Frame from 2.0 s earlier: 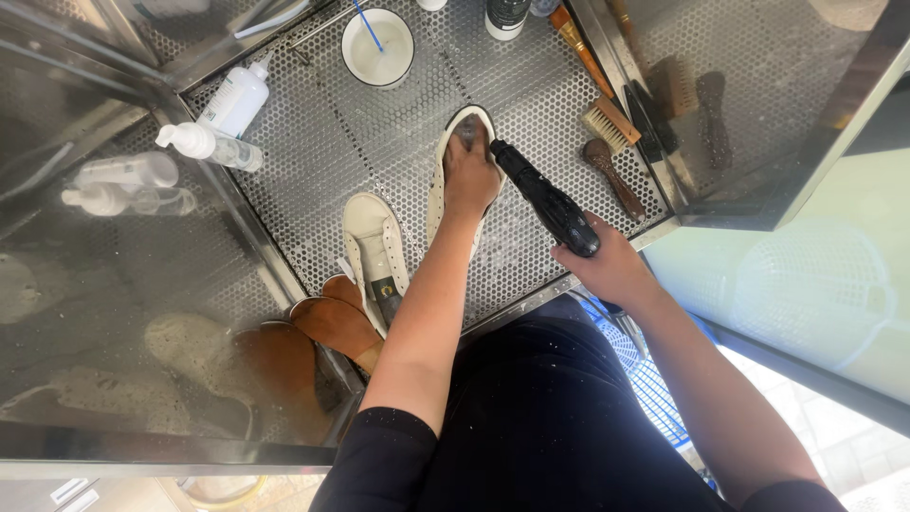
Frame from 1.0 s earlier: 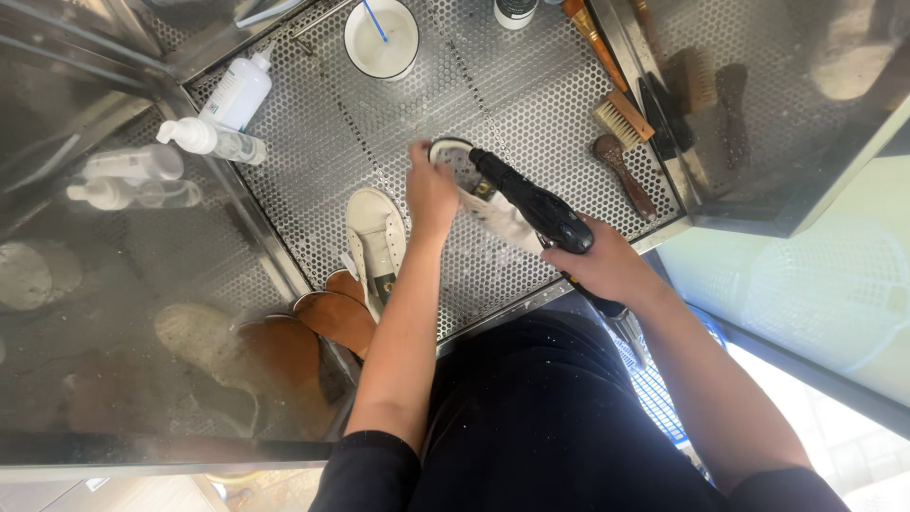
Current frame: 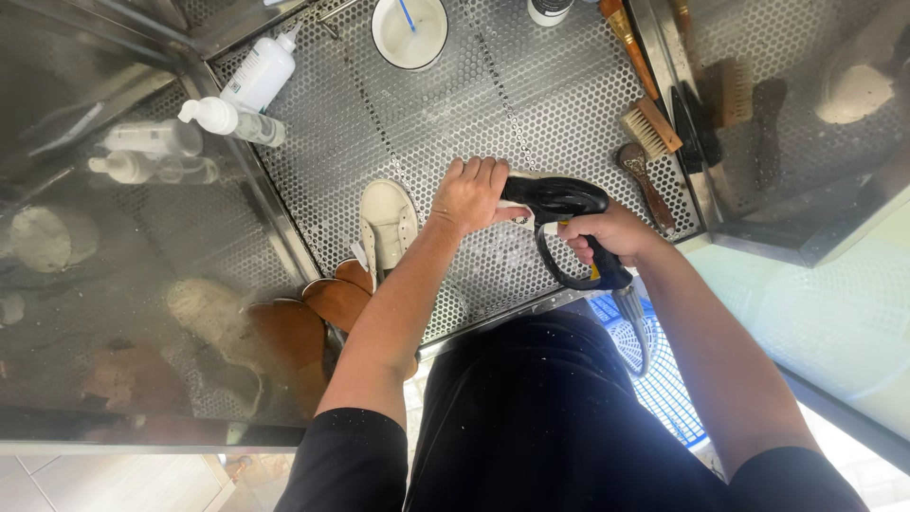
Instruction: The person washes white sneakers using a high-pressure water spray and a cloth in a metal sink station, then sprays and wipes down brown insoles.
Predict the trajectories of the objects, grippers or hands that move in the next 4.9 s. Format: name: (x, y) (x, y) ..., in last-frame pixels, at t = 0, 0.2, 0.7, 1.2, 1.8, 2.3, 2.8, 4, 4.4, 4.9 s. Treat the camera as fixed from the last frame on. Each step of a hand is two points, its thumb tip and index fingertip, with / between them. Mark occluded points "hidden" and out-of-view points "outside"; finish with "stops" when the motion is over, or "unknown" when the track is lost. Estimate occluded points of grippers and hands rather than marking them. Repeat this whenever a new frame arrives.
white sneaker: (529, 192) (538, 190) (544, 191) (522, 198) (522, 191) (522, 191) (544, 190) (502, 116) (517, 144) (518, 161)
black spray gun with yellow trigger: (563, 208) (560, 214) (559, 215) (557, 210) (558, 215) (563, 205) (580, 213) (669, 139) stops
left hand: (527, 217)/(495, 167) (525, 212)/(495, 163) (523, 214)/(495, 163) (525, 206)/(495, 161) (508, 187)/(497, 155) (523, 203)/(497, 157) (517, 209)/(498, 164) (523, 199)/(531, 194) (541, 186)/(529, 159) (493, 170)/(503, 143)
right hand: (562, 233)/(566, 234) (556, 241)/(558, 237) (558, 242)/(560, 237) (567, 230)/(568, 226) (566, 235)/(568, 231) (563, 228)/(573, 227) (578, 249)/(581, 220) (631, 175)/(676, 119) (544, 223)/(552, 140) (555, 221)/(554, 126)

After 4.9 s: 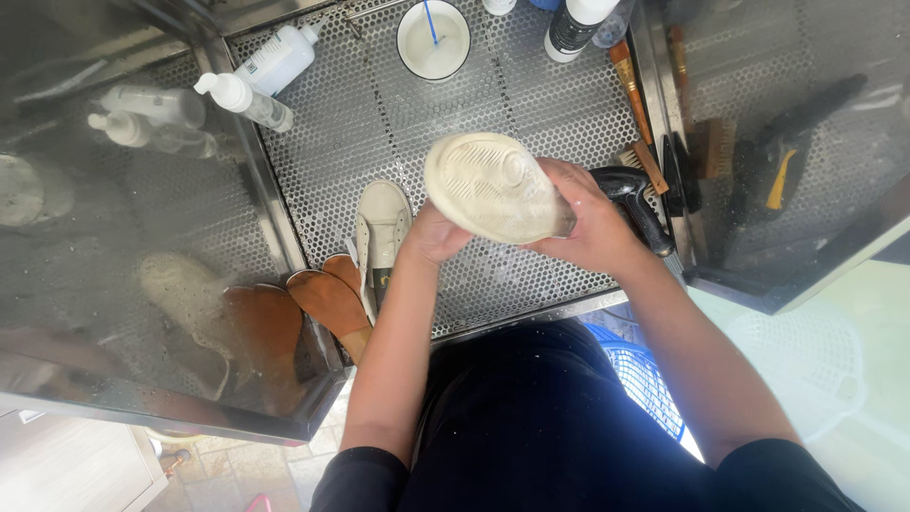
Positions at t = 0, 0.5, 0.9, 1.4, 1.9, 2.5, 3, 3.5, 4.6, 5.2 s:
white sneaker: (498, 188) (559, 156) (493, 133) (477, 189) (472, 178) (431, 174) (459, 208) (464, 210) (521, 197) (490, 212)
left hand: (474, 192)/(488, 169) (513, 200)/(493, 163) (479, 201)/(483, 199) (439, 176)/(452, 133) (388, 196)/(426, 138) (404, 193)/(404, 174) (465, 231)/(426, 210) (456, 241)/(447, 217) (499, 211)/(451, 176) (427, 215)/(409, 189)
right hand: (523, 251)/(534, 162) (594, 202)/(545, 178) (528, 238)/(557, 143) (518, 194)/(563, 134) (521, 158)/(582, 124) (536, 186)/(517, 144) (532, 209)/(525, 178) (544, 195)/(532, 166) (497, 243)/(541, 163) (513, 268)/(515, 185)

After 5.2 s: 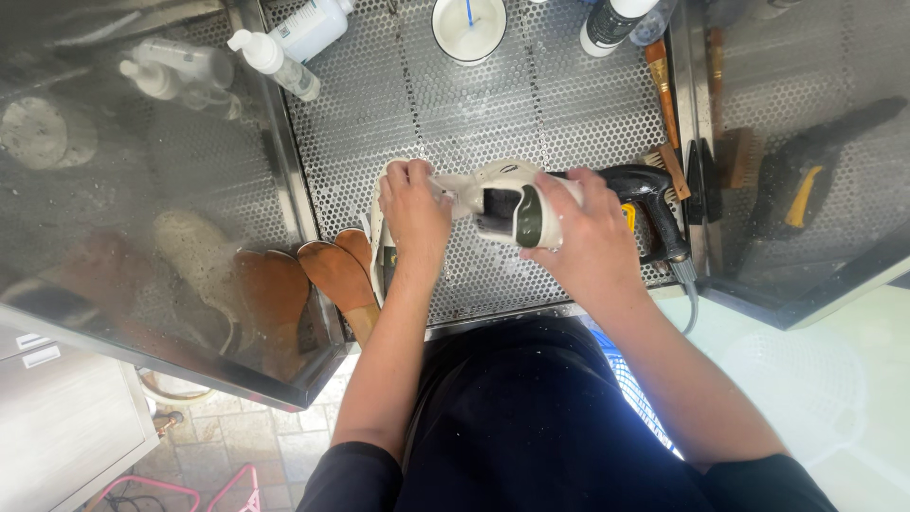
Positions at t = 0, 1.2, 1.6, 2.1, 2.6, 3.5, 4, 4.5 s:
white sneaker: (509, 202) (503, 194) (477, 170) (481, 171) (481, 162) (503, 187) (511, 185) (510, 187)
black spray gun with yellow trigger: (634, 191) (634, 191) (634, 191) (625, 217) (642, 259) (597, 208) (594, 212) (591, 215)
left hand: (443, 199)/(429, 170) (526, 186)/(521, 165) (491, 188)/(478, 147) (507, 174)/(473, 133) (499, 159)/(469, 127) (467, 197)/(459, 191) (516, 221)/(534, 162) (513, 221)/(532, 163)
right hand: (526, 260)/(539, 176) (529, 267)/(542, 200) (617, 219)/(655, 183) (616, 246)/(636, 231) (618, 285)/(613, 278) (578, 225)/(574, 244) (566, 222)/(568, 246) (561, 224)/(571, 249)

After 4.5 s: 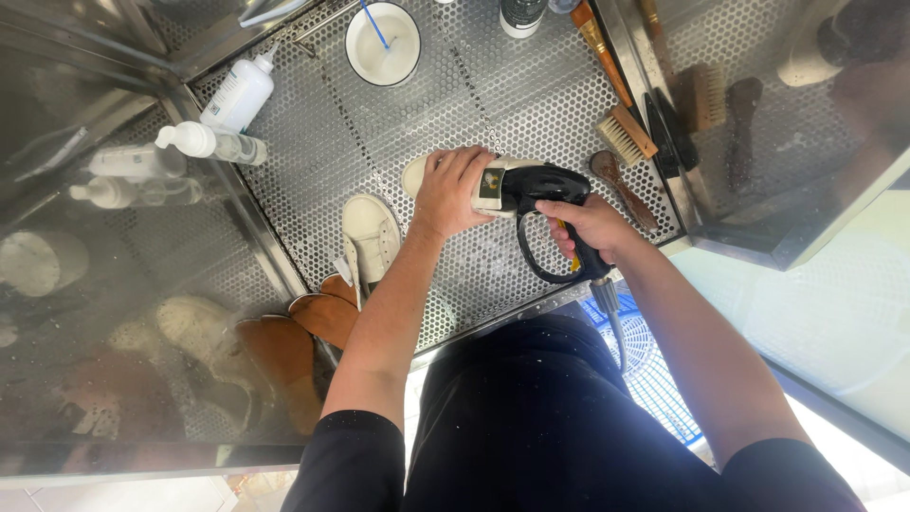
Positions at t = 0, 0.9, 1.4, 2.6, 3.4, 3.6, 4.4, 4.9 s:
white sneaker: (479, 183) (480, 183) (480, 182) (561, 238) (348, 271) (308, 287) (356, 227) (364, 245)
white sneaker: (370, 245) (370, 245) (370, 245) (370, 245) (375, 273) (376, 277) (465, 284) (484, 244)
black spray gun with yellow trigger: (552, 195) (552, 193) (553, 193) (650, 131) (592, 132) stops
left hand: (494, 215)/(492, 154) (494, 213)/(491, 154) (493, 213)/(491, 154) (524, 238)/(547, 238) (390, 283)/(363, 257) (359, 290)/(317, 282) (401, 235)/(335, 234) (496, 273)/(480, 255)
right hand: (538, 204)/(556, 225) (539, 204)/(560, 225) (540, 205)/(561, 225) (669, 146)/(659, 147) (452, 301)/(444, 258) (409, 295)/(408, 259) (475, 229)/(449, 219) (509, 219)/(494, 183)

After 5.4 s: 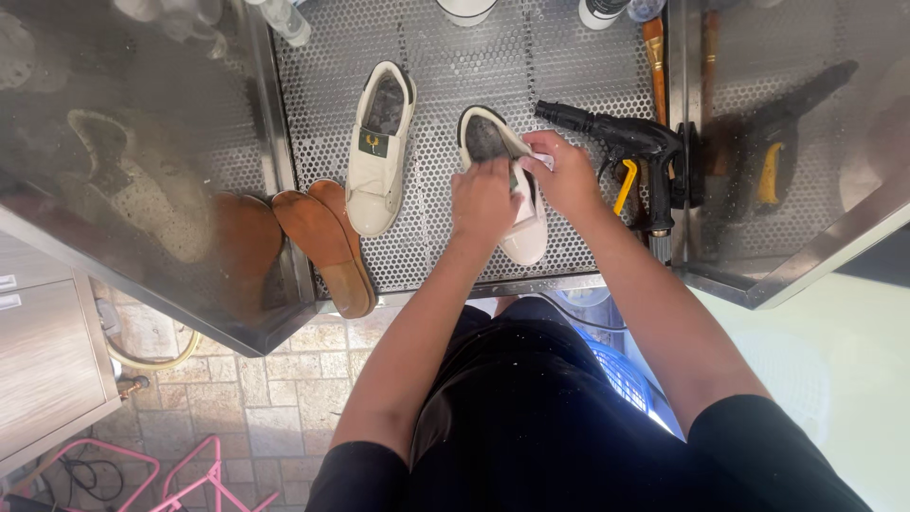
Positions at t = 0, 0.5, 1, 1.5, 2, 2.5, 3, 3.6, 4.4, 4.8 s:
white sneaker: (503, 185) (500, 200) (516, 141) (489, 157) (500, 161) (491, 160) (490, 168) (479, 155) stops
black spray gun with yellow trigger: (628, 142) (628, 142) (636, 137) (632, 171) (584, 237) (581, 209) (584, 209) (544, 182) stops
left hand: (526, 204)/(506, 168) (500, 185)/(532, 161) (488, 140)/(469, 150) (482, 188)/(483, 199) (484, 176)/(473, 158) (521, 222)/(542, 142) (521, 220)/(536, 152) (510, 188)/(522, 132) (503, 190)/(522, 130) (503, 192)/(520, 133)
right hand: (524, 158)/(528, 136) (560, 260)/(565, 218) (635, 193)/(669, 160) (622, 253)/(630, 212) (576, 269)/(575, 275) (568, 236)/(579, 249) (569, 235)/(586, 248) (532, 209)/(548, 221) stops

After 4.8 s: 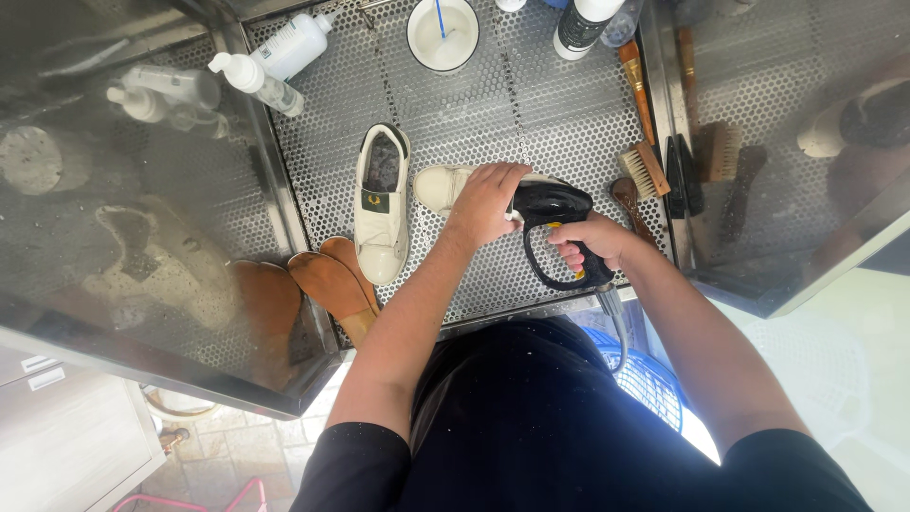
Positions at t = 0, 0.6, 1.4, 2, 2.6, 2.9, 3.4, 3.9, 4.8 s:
white sneaker: (486, 193) (486, 192) (482, 191) (479, 188) (477, 188) (477, 188) (487, 189) (499, 166) (468, 139)
black spray gun with yellow trigger: (556, 209) (555, 207) (552, 207) (549, 208) (547, 209) (547, 210) (631, 252) (638, 237) (633, 272)
left hand: (519, 224)/(528, 168) (518, 222)/(525, 167) (516, 221)/(522, 167) (510, 221)/(513, 166) (508, 221)/(508, 171) (507, 220)/(509, 167) (482, 220)/(487, 161) (506, 199)/(482, 150) (471, 144)/(468, 111)
right hand: (549, 238)/(567, 242) (548, 237)/(564, 239) (544, 235)/(562, 238) (540, 236)/(554, 237) (539, 237)/(553, 238) (538, 239)/(543, 242) (627, 299)/(626, 290) (629, 274)/(632, 279) (622, 308)/(624, 312)

